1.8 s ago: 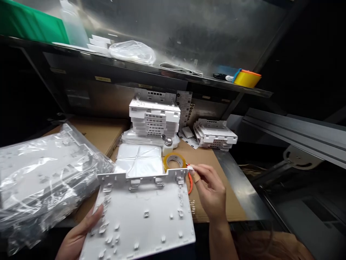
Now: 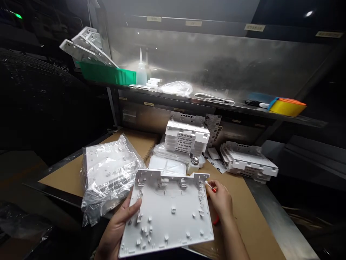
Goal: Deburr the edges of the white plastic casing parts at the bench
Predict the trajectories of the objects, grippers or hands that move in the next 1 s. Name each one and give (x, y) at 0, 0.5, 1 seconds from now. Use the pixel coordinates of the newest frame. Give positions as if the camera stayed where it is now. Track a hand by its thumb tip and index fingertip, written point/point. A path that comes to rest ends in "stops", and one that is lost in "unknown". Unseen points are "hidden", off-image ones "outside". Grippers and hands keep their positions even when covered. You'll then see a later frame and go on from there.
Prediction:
white plastic casing: (168, 212) (161, 213) (180, 223)
left hand: (141, 204)/(139, 182) (146, 205)/(159, 194) (149, 202)/(152, 195)
right hand: (207, 184)/(209, 185) (203, 184)/(202, 184) (231, 227)/(202, 212)

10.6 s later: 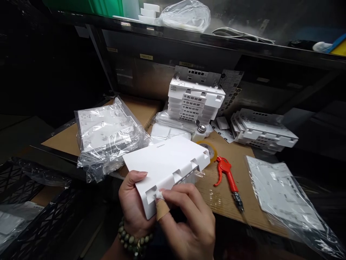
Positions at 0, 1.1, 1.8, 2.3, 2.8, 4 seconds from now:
white plastic casing: (167, 168) (170, 168) (174, 170) (173, 170) (179, 171) (184, 178)
small white sponge piece: (159, 194) (147, 207) (164, 197) (150, 202) (186, 215) (249, 182)
left hand: (148, 171)/(156, 151) (153, 171)/(167, 150) (154, 159)/(167, 152) (158, 167)/(168, 153) (153, 160)/(167, 153) (167, 171)/(163, 162)
right hand: (166, 198)/(161, 196) (157, 208)/(148, 203) (172, 204)/(164, 194) (164, 204)/(152, 198) (184, 215)/(183, 214) (252, 185)/(247, 180)

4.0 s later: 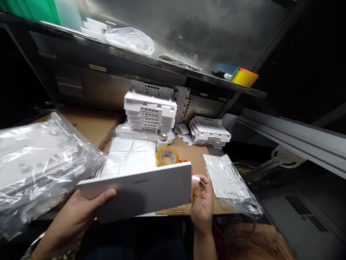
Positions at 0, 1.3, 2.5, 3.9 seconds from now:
white plastic casing: (139, 192) (152, 177) (136, 176) (132, 208)
small white sponge piece: (196, 179) (205, 186) (110, 228) (184, 167)
left hand: (118, 191)/(115, 182) (97, 172)/(122, 162) (104, 166)/(132, 153) (99, 191)/(109, 172)
right hand: (197, 181)/(196, 177) (209, 185)/(202, 180) (130, 224)/(124, 218) (188, 169)/(187, 164)

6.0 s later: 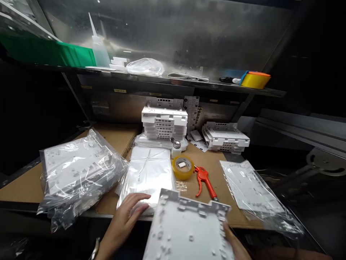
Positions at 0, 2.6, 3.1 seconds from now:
white plastic casing: (189, 231) (191, 211) (218, 195)
clear plastic bag: (149, 175) (183, 195) (220, 188)
left hand: (145, 204)/(150, 197) (177, 175)/(190, 158) (224, 222)/(237, 195)

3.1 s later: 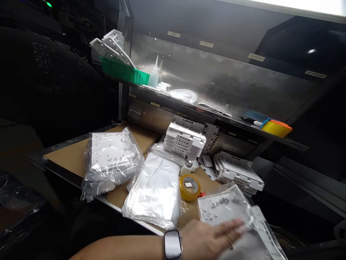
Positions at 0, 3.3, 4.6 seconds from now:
white plastic casing: (228, 220) (139, 147) (139, 147)
white plastic casing: (187, 132) (148, 210) (163, 222)
clear plastic bag: (230, 217) (140, 149) (140, 149)

